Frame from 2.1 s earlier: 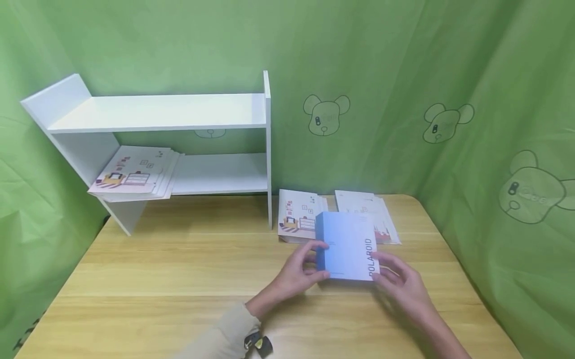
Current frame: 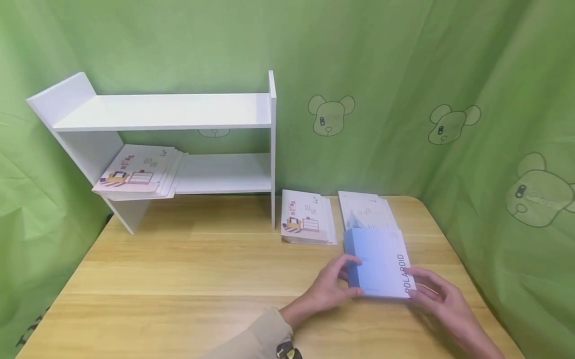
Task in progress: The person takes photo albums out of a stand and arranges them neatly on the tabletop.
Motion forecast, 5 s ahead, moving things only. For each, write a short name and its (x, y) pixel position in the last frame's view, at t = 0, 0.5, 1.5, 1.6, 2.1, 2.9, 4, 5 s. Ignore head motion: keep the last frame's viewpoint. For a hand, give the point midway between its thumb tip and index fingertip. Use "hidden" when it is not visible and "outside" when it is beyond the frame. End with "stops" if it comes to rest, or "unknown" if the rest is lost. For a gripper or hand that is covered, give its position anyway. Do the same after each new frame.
blue Polaroid photo album: (378, 262) (382, 265) (385, 270) (385, 269) (385, 273) stops
left hand: (375, 276) (379, 278) (383, 282) (383, 283) (383, 284) (384, 283) (383, 286) (372, 282)
right hand: (418, 277) (422, 280) (427, 286) (427, 286) (428, 288) (425, 288) (424, 281) (419, 268)

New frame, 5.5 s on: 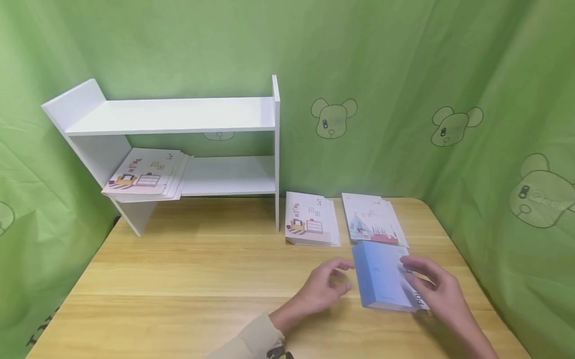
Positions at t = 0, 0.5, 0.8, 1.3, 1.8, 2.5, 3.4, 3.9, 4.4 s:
left hand: (366, 274) (355, 261) (349, 255) (337, 244) (328, 235) (314, 226) (298, 218) (295, 216) (288, 217)
right hand: (415, 266) (407, 259) (401, 254) (395, 246) (385, 239) (374, 231) (359, 224) (348, 218) (339, 216)

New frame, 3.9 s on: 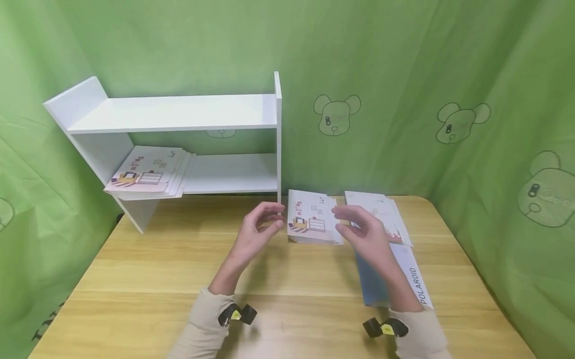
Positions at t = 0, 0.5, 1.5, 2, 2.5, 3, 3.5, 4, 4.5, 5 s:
left hand: (297, 215) (290, 215) (266, 214) (257, 212) (245, 212) (234, 212) (220, 210) (208, 207) (198, 205) (187, 203)
right hand: (351, 217) (342, 215) (321, 211) (313, 213) (302, 213) (293, 213) (284, 212) (274, 210) (262, 208) (252, 206)

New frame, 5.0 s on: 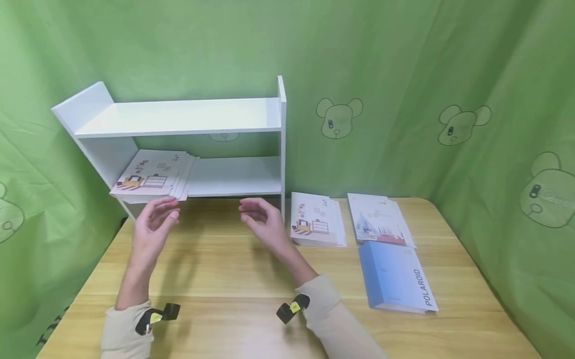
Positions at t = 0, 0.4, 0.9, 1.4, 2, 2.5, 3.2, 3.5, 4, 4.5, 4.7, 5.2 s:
left hand: (192, 206) (181, 204) (167, 204) (155, 204) (143, 204) (139, 205) (138, 203) (136, 202) (135, 196) (138, 191) (139, 191) (143, 190)
right hand: (256, 209) (248, 208) (240, 207) (236, 207) (226, 206) (220, 206) (212, 203) (208, 202) (203, 198) (200, 193) stops

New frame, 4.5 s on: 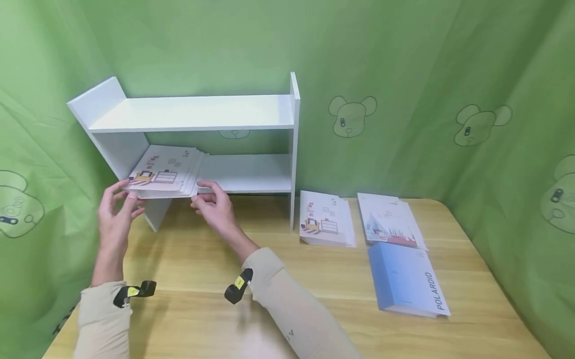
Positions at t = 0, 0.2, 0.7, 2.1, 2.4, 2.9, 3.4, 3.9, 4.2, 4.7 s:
white photo album with room illustration: (166, 172) (166, 171) (166, 171) (169, 178) (170, 178) (170, 181) (170, 182) (169, 184) (171, 187) (173, 191)
left hand: (149, 187) (149, 186) (154, 185) (158, 198) (158, 201) (158, 203) (159, 206) (160, 208) (160, 211) (163, 213)
right hand: (210, 190) (208, 190) (208, 190) (217, 200) (218, 204) stops

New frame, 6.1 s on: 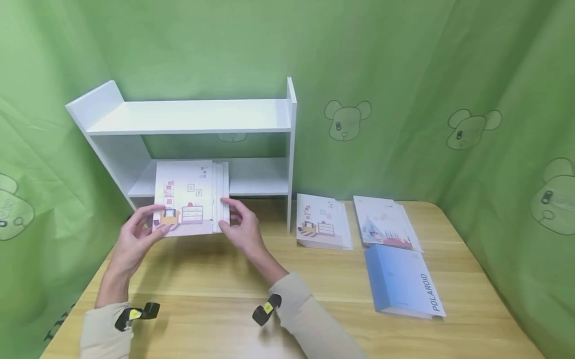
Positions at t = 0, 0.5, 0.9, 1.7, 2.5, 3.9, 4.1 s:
white photo album with room illustration: (191, 197) (199, 198) (204, 201) (217, 205) (233, 209) (244, 220) (246, 221)
left hand: (183, 217) (189, 218) (193, 221) (206, 225) (220, 229) (232, 240) (233, 241)
right hand: (236, 211) (244, 214) (249, 218) (261, 223) (276, 226) (289, 237) (290, 239)

